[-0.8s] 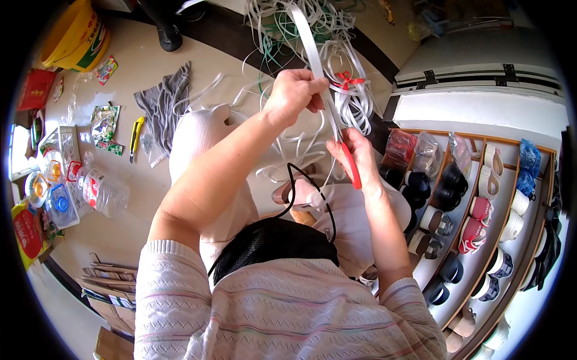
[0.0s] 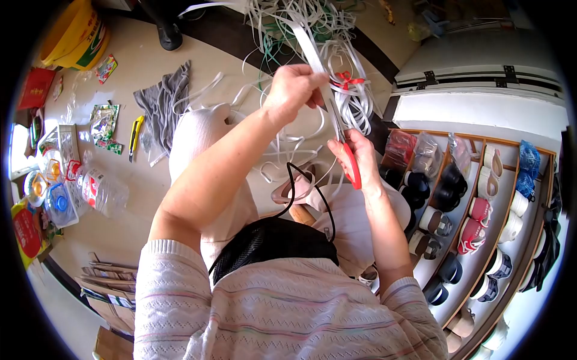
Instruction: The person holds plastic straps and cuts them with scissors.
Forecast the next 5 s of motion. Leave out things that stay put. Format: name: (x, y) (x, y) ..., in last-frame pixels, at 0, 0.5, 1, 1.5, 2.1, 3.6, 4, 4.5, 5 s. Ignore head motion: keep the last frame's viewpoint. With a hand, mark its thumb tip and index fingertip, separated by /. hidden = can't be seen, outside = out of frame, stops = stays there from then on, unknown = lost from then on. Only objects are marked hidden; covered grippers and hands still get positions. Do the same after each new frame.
long white plastic strap: (321, 77) (321, 81) (322, 80) (326, 87) (326, 85) (323, 84) (328, 92) stops
left hand: (327, 74)/(322, 83) (328, 77)/(323, 87) (324, 68)/(317, 76) (330, 79)/(323, 88) (329, 73)/(321, 77) (328, 61)/(325, 79) (336, 74)/(331, 90) (331, 71)/(325, 83) (332, 74)/(327, 87)

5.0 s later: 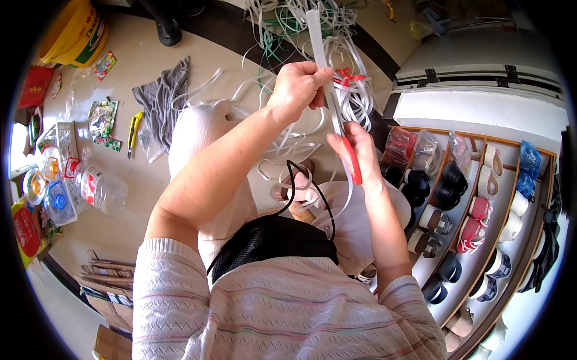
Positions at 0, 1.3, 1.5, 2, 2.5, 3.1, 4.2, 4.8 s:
red-handled scissors: (346, 142) (345, 138) (346, 141) (346, 139) (346, 136) (344, 132) (344, 128) (349, 129)
long white plastic strap: (328, 88) (327, 85) (328, 86) (328, 85) (332, 89) (332, 89) (336, 91) (351, 87)
left hand: (334, 70)/(328, 83) (327, 64)/(321, 73) (328, 67)/(323, 76) (328, 63)/(322, 73) (333, 73)/(327, 80) (332, 69)/(328, 77) (336, 70)/(333, 75) (352, 89)/(354, 100)
right hand: (327, 137)/(336, 135) (326, 131)/(334, 133) (328, 133)/(336, 136) (327, 133)/(334, 135) (328, 128)/(335, 131) (328, 125)/(333, 127) (329, 118)/(332, 124) (349, 112)/(337, 116)

